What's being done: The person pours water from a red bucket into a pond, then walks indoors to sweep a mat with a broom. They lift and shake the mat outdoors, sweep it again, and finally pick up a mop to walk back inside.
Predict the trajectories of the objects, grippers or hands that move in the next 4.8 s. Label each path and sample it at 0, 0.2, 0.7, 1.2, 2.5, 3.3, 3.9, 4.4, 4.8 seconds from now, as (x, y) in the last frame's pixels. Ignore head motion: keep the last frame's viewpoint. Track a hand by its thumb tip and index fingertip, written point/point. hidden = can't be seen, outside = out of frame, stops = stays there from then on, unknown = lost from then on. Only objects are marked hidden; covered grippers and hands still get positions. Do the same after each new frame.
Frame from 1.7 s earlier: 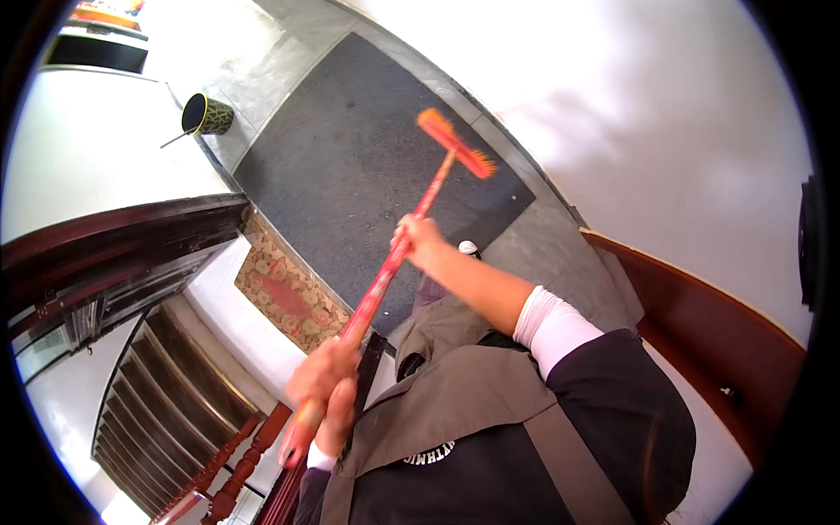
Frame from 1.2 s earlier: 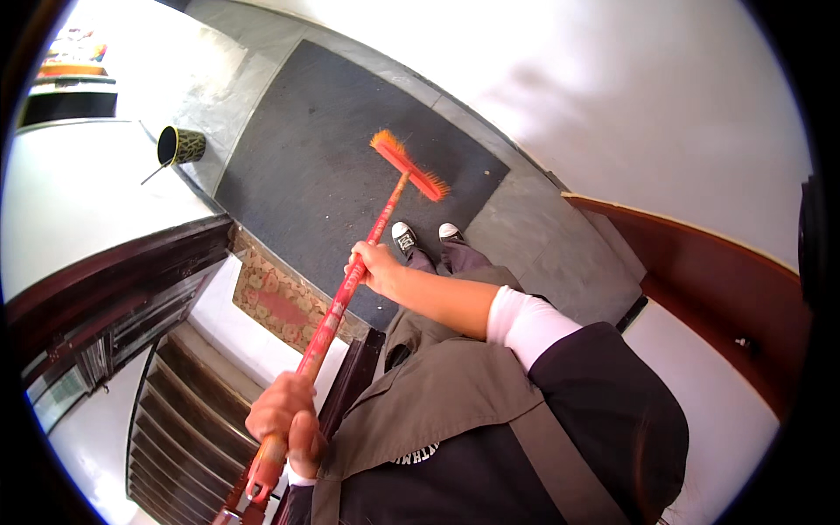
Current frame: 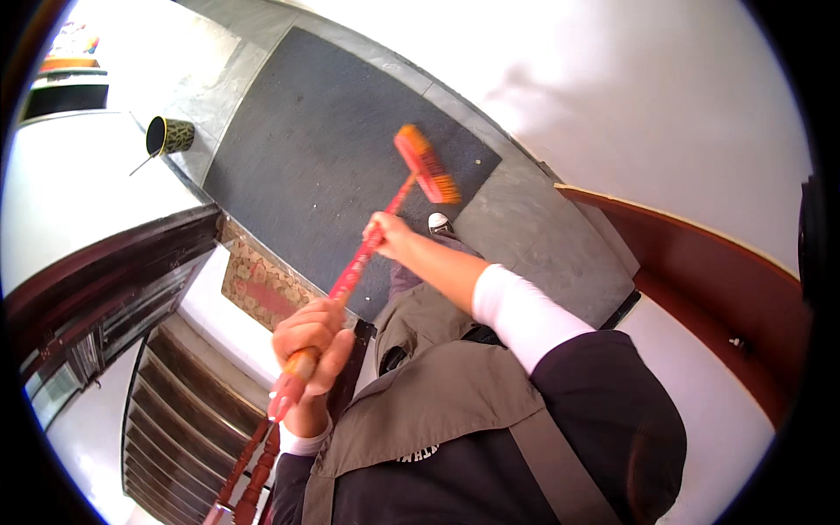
red-handled broom with orange and grey bristles: (375, 240) (332, 258) (298, 298) (313, 332) (308, 315) (275, 305) (240, 273) (238, 230) (207, 246)
left hand: (350, 334)/(327, 352) (318, 385)/(296, 401) (283, 269)/(315, 272) (333, 283)/(334, 282) (341, 273)/(343, 270) (310, 257)/(314, 254) (275, 224)/(280, 221) (267, 201)/(268, 199) (227, 223)/(230, 223)
right hand: (372, 219)/(375, 221) (331, 237)/(333, 241) (287, 304)/(312, 318) (192, 362)/(214, 352) (223, 349)/(234, 323) (168, 338)/(194, 298) (138, 320)/(159, 276) (190, 225)/(191, 228) (180, 212)/(187, 213)

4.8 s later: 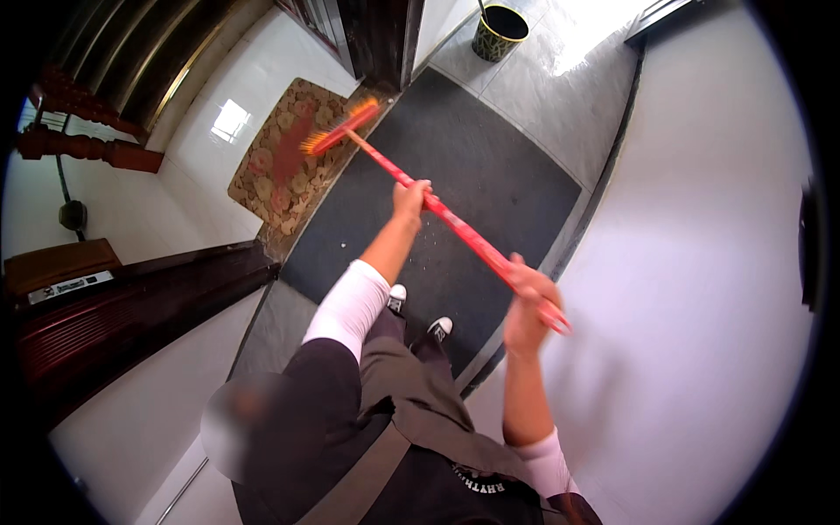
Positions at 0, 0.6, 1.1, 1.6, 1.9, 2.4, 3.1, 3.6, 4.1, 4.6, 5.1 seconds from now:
red-handled broom with orange and grey bristles: (420, 194) (477, 266) (473, 335) (470, 365) (464, 355) (491, 360) (488, 351) (475, 345) (495, 341) (445, 284) (434, 302)
large dark grey floor mat: (433, 210) (433, 210) (433, 210) (433, 210) (433, 210) (435, 241) (414, 255) (389, 260) (411, 252) (481, 229) (466, 232)
left hand: (423, 181)/(422, 184) (492, 273)/(479, 266) (449, 349)/(446, 354) (301, 316)/(300, 316) (306, 291)/(306, 297) (335, 304)/(328, 307) (354, 310)/(342, 313) (317, 296)/(305, 293) (334, 292)/(320, 298) (412, 379)/(410, 378) (422, 352)/(422, 350)
right hand: (529, 289)/(521, 290) (541, 404)/(545, 403) (482, 394)/(487, 398) (475, 446)/(477, 453) (445, 443)/(447, 445) (450, 469)/(451, 473) (461, 394)/(464, 396) (450, 375)/(460, 377) (461, 387)/(459, 393) (450, 355)/(454, 359) (445, 345)/(452, 351)

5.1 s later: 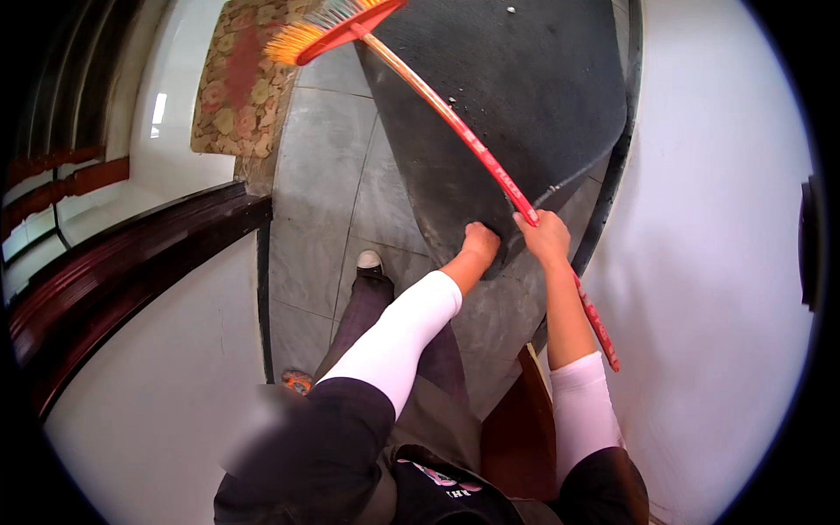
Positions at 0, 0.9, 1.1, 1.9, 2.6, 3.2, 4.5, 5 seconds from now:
red-handled broom with orange and grey bristles: (479, 151) (492, 195) (473, 230) (451, 263) (470, 275) (476, 302) hidden hidden
large dark grey floor mat: (492, 92) (513, 88) (516, 80) (512, 98) (526, 118) (573, 86) hidden hidden
left hand: (485, 245)/(484, 243) (474, 220)/(460, 217) (484, 70)/(474, 71) (523, 79)/(541, 83) (550, 111)/(581, 126) (608, 99)/(620, 104) unknown
right hand: (519, 216)/(531, 226) (556, 280)/(563, 283) (543, 308)/(553, 308) (498, 324)/(503, 323) (494, 331)/(497, 330) (514, 417)/(531, 414) unknown

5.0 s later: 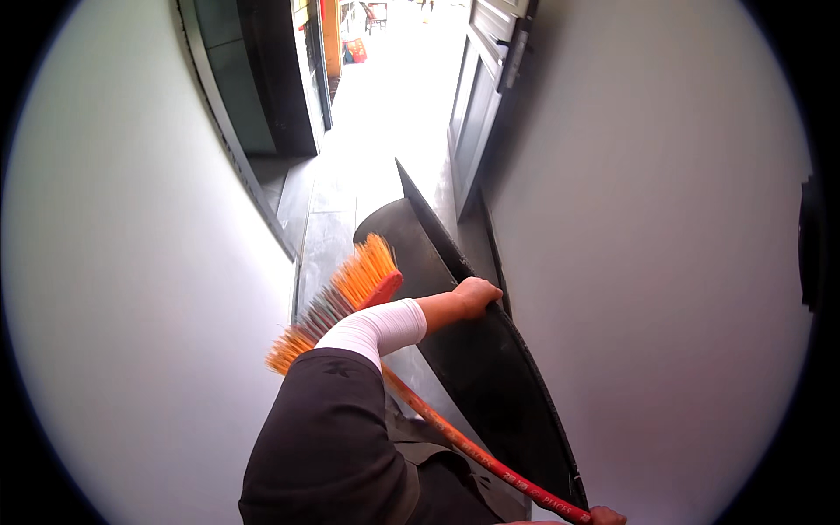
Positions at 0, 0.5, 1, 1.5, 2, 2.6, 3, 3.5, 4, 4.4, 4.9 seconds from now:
red-handled broom with orange and grey bristles: (479, 455) (432, 232) (404, 94) (399, 50) (404, 32) (403, 31) (415, 36) (396, 34) (421, 42) (415, 49) (412, 59)
large dark grey floor mat: (466, 335) (438, 194) (422, 114) (418, 77) (423, 56) (414, 48) (418, 61) (421, 62) (421, 62) (421, 62) (418, 77)
left hand: (486, 308)/(491, 299) (431, 134)/(437, 130) (420, 71)/(423, 67) (421, 45)/(422, 44) (424, 25)/(426, 24) (419, 20)/(420, 20) (413, 35)/(417, 36) (398, 26)/(398, 28) (398, 30)/(399, 31) (416, 51)/(418, 52) (430, 68)/(434, 69)
right hand: (584, 517)/(588, 522) (523, 243)/(529, 242) (445, 81)/(445, 81) (423, 39)/(421, 39) (419, 21)/(418, 22) (416, 26)/(418, 25) (421, 30)/(423, 29) (404, 28)/(406, 27) (402, 34)/(404, 35) stops

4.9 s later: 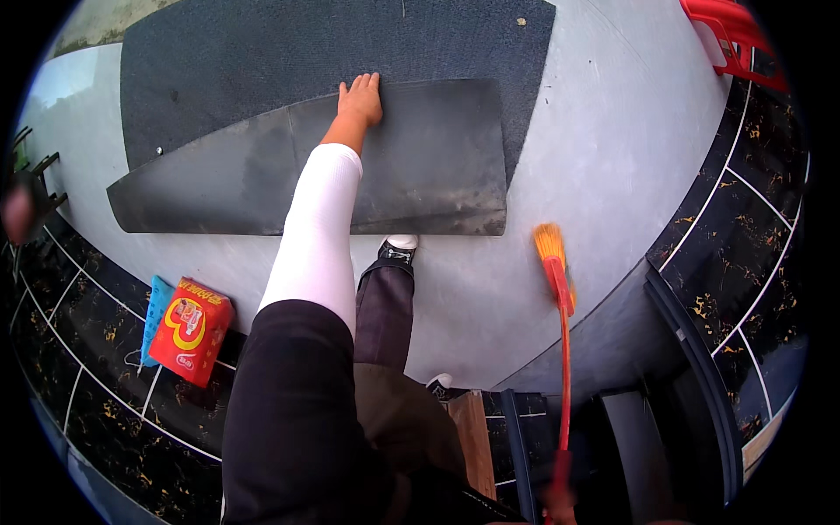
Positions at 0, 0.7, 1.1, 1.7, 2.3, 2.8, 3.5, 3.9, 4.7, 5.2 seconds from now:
red-handled broom with orange and grey bristles: (566, 381) (594, 399) (614, 426) (676, 476) (679, 518) hidden hidden hidden hidden hidden
large dark grey floor mat: (322, 112) (313, 140) (293, 135) stops
left hand: (369, 98)/(375, 73) (352, 309)/(353, 305) (457, 426)/(442, 426) outside unknown
right hand: (548, 474)/(543, 480) (595, 464)/(596, 467) (610, 465)/(611, 467) (690, 395)/(684, 403) (665, 397)/(666, 401) unknown

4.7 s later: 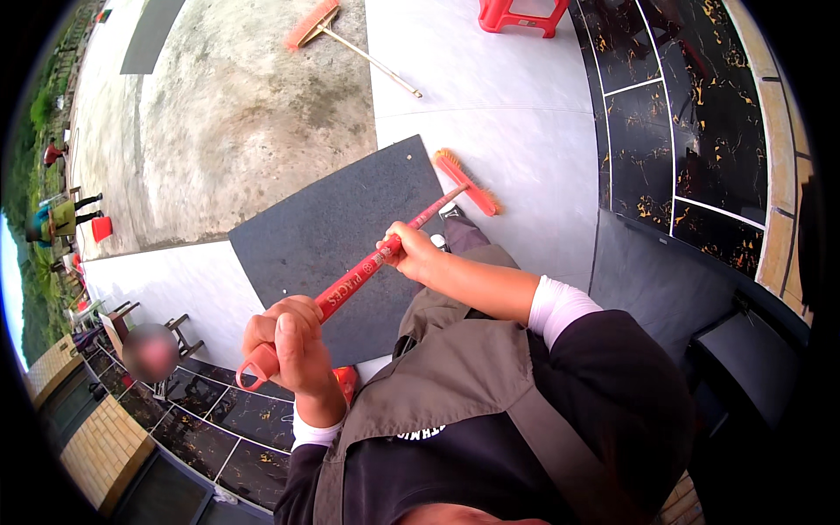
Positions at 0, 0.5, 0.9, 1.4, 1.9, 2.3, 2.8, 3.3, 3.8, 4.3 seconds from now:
red-handled broom with orange and grey bristles: (394, 245) (273, 198) (306, 306) (374, 386) (310, 333) (345, 360) (329, 356) (292, 240) (397, 279) (317, 215)
left hand: (280, 322)/(284, 347) (367, 384)/(317, 356) (291, 301)/(305, 290) (383, 350)/(389, 347) (320, 272)/(323, 275) (355, 318)/(359, 320) (342, 308)/(348, 308) (308, 187)/(313, 189) (412, 248)/(415, 251) (338, 177)/(344, 178)
right hand: (381, 228)/(384, 233) (264, 190)/(270, 200) (299, 324)/(312, 320) (335, 419)/(343, 403) (304, 414)/(302, 403) (299, 382)/(304, 377) (308, 414)/(308, 391) (277, 304)/(284, 281) (367, 267)/(363, 251) (267, 197)/(278, 166)

